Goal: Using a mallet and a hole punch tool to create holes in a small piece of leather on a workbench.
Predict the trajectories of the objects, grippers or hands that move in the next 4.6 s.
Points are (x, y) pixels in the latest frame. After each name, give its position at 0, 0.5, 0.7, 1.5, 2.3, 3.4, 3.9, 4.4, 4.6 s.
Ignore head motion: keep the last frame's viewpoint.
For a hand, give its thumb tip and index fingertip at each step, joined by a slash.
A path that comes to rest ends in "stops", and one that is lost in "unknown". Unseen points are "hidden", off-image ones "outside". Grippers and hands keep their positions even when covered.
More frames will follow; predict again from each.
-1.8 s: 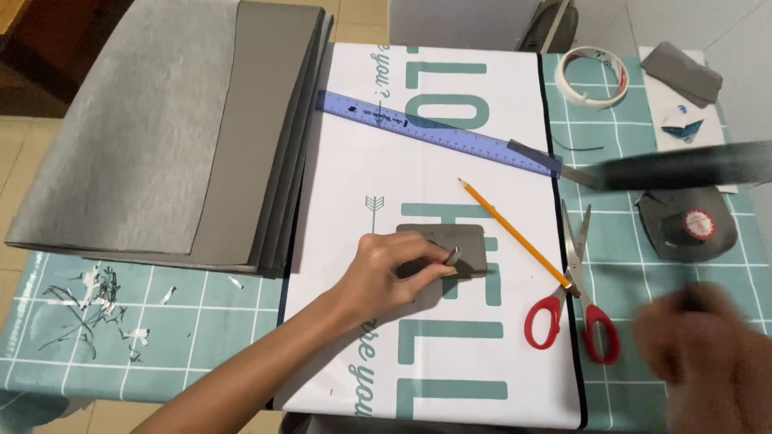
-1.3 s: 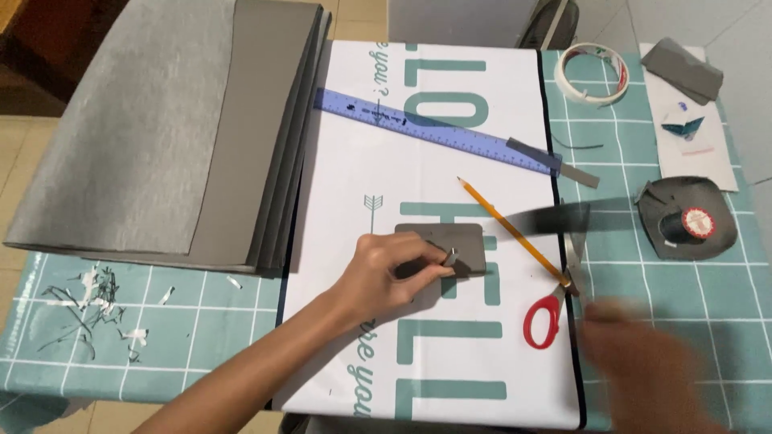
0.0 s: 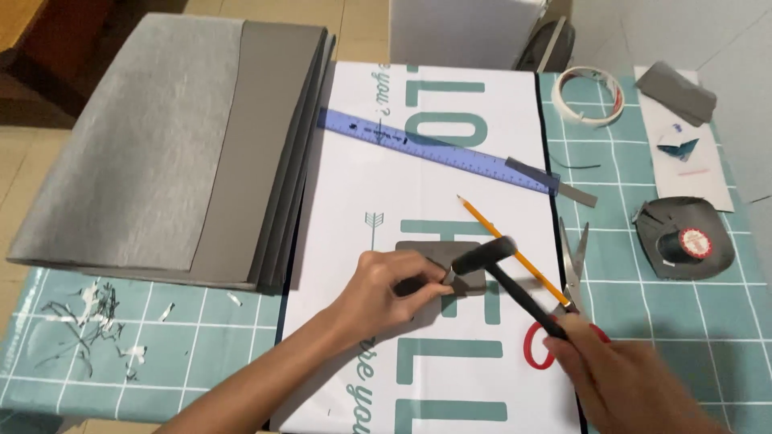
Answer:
black mallet: (501, 277) (533, 252) (503, 266) (425, 249) (425, 234) (403, 244) (401, 242) (400, 254) (399, 252)
metal pronged hole punch: (449, 277) (451, 275) (450, 279) (450, 265) (476, 242) (455, 244) stops
left hand: (452, 288)/(444, 279) (451, 288)/(442, 279) (450, 289)/(441, 281) (428, 311)/(422, 299) (423, 307)/(427, 294) (413, 305)/(415, 295) (413, 299)/(414, 292) stops
right hand: (596, 366)/(588, 349) (584, 346)/(589, 346) (609, 349)/(575, 342) (444, 277)/(451, 262) (451, 273)/(453, 253) (436, 280)/(444, 256) (434, 280)/(442, 253) (434, 281)/(438, 259) (434, 281)/(439, 259)

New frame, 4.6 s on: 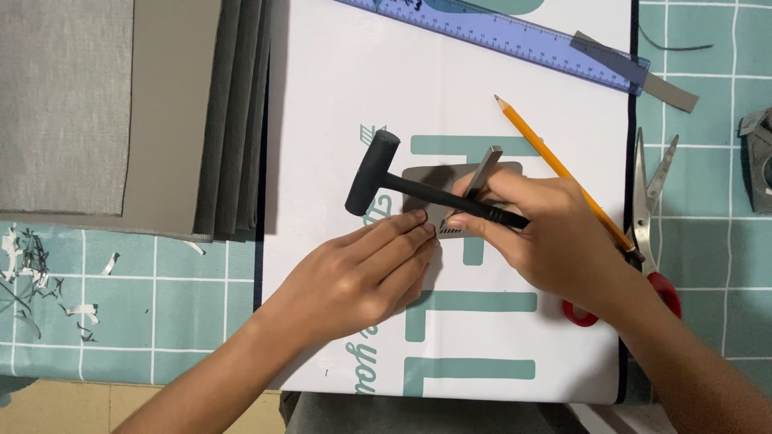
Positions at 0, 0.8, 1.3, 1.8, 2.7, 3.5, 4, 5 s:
black mallet: (408, 187) (405, 207) (401, 208) (408, 196) (416, 223) (651, 177) (608, 198) outside
metal pronged hole punch: (478, 180) (481, 190) (473, 191) (482, 184) (475, 196) (476, 211) (474, 215) (468, 213)
left hand: (427, 252)/(422, 251) (424, 251)/(418, 251) (406, 256)/(410, 251) (404, 255)/(410, 252) (495, 230)/(487, 181) (480, 229)/(471, 214) (478, 236)/(467, 222) (475, 240)/(459, 223)
right hand: (455, 226)/(462, 196) (452, 236)/(463, 213) (451, 237)/(456, 208) (453, 230)/(460, 203) (484, 223)/(473, 229) (654, 258)/(650, 235) (712, 274)/(664, 244) (665, 292)/(638, 293)

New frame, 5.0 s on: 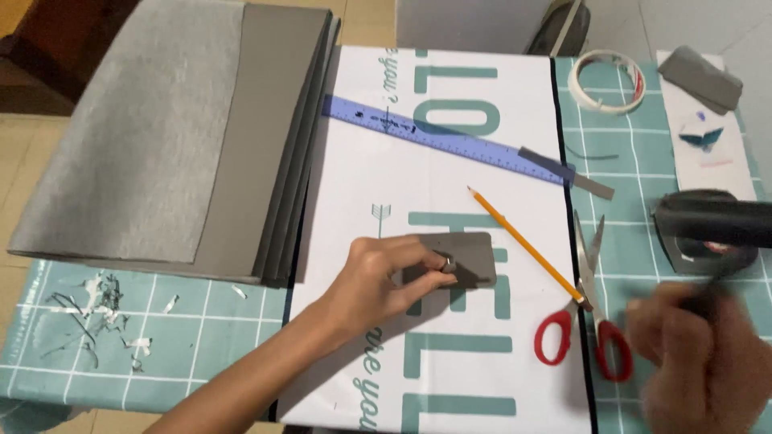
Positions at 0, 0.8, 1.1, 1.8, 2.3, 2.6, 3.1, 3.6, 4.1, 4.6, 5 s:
black mallet: (730, 241) (493, 264) (740, 229) (722, 226) (552, 236) (520, 195) (401, 261) (399, 255) (398, 258) (404, 240) (398, 248)
metal pronged hole punch: (446, 264) (443, 269) (446, 263) (441, 262) (443, 265) (446, 267) (446, 247) (450, 240) (448, 244) (461, 239) (456, 242)
left hand: (452, 283)/(441, 271) (450, 286)/(437, 276) (449, 283)/(436, 274) (450, 283)/(440, 273) (449, 285)/(438, 276) (450, 285)/(436, 276) (431, 320)/(416, 299) (446, 333)/(431, 291) (434, 319)/(432, 287) (424, 330)/(420, 294) (418, 323)/(415, 292)
right hand: (621, 344)/(601, 346) (563, 312)/(554, 330) (614, 337)/(596, 326) (644, 305)/(609, 303) (618, 280)/(614, 299) (534, 265)/(519, 245) (434, 279)/(442, 268) (436, 278)/(437, 265) (438, 279)/(437, 257) (439, 274)/(440, 255) (434, 281)/(436, 257)

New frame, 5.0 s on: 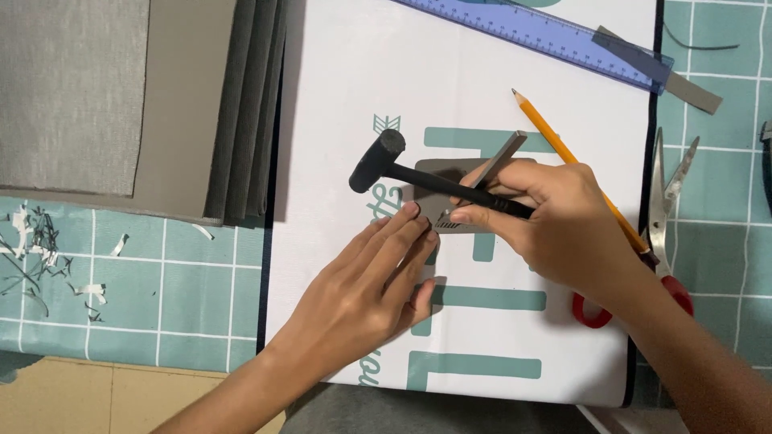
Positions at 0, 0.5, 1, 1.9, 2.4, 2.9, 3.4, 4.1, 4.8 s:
black mallet: (410, 176) (401, 194) (398, 180) (394, 204) (413, 226) (500, 266) (484, 187) (425, 162) (394, 210)
metal pronged hole punch: (491, 170) (479, 176) (470, 169) (465, 180) (460, 203) (476, 201) (477, 207) (469, 212) (464, 219)
small gray rounded leather piece: (456, 193) (456, 193) (456, 186) (452, 184) (485, 185) (490, 194) (503, 180) (463, 191) (467, 193)
left hand: (434, 276)/(432, 239) (427, 268)/(423, 238) (425, 266)/(423, 237) (416, 259)/(422, 236) (480, 207)/(486, 188) (483, 211)/(487, 200) (478, 225)/(451, 216) (428, 263)/(426, 230) (449, 239)/(456, 217)
right hand: (457, 222)/(461, 189) (453, 224)/(458, 195) (450, 223)/(451, 184) (441, 223)/(451, 211) (473, 219)/(460, 213) (543, 266)/(523, 229) (476, 241)/(485, 222) (462, 205)/(477, 183) (454, 230)/(458, 215)

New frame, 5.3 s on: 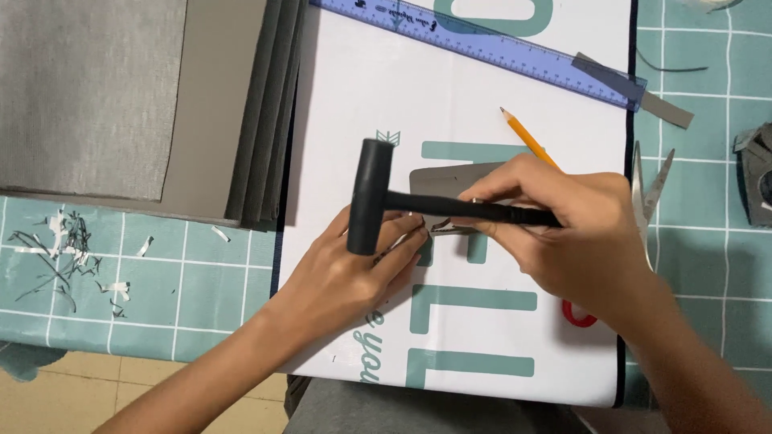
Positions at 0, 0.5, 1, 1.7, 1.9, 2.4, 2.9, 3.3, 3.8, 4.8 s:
black mallet: (410, 203) (437, 185) (392, 223) (381, 223) (442, 214) (501, 221) (654, 197) (503, 229) (592, 202) (663, 201)
small gray rounded leather piece: (452, 190) (456, 200) (450, 193) (450, 190) (470, 200) stops
left hand: (409, 250)/(422, 232) (410, 251)/(422, 232) (407, 252)/(418, 229) (442, 232)/(447, 224) (445, 235)/(448, 221) (452, 238)/(447, 222) stops
right hand: (462, 212)/(468, 204) (472, 206)/(495, 197) (478, 214)/(465, 218) (445, 237)/(451, 216) (491, 246)/(506, 154) (597, 267)/(575, 250) (662, 303)/(621, 281) (602, 304)/(574, 279) (644, 300)/(628, 311) (665, 316)/(629, 314)

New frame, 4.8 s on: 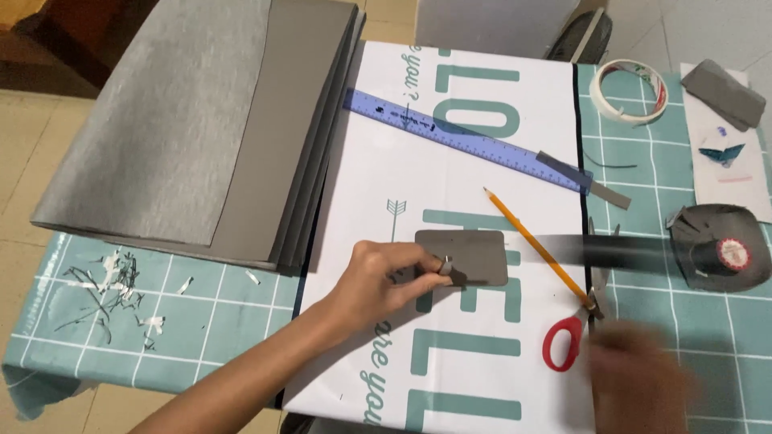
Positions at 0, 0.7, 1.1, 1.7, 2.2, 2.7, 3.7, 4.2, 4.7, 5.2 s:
black mallet: (609, 263) (598, 265) (547, 270) (483, 278) (486, 278) (485, 280) (570, 233) (678, 247) (520, 237) (485, 265)
right hand: (619, 354)/(596, 359) (600, 364)/(607, 377) (592, 356)/(587, 360) (550, 353)/(551, 360) (559, 345)/(561, 348) (565, 358)/(556, 349) (584, 339)/(574, 338) (592, 330)/(606, 333) (609, 331)/(613, 340) (566, 341)/(566, 321)

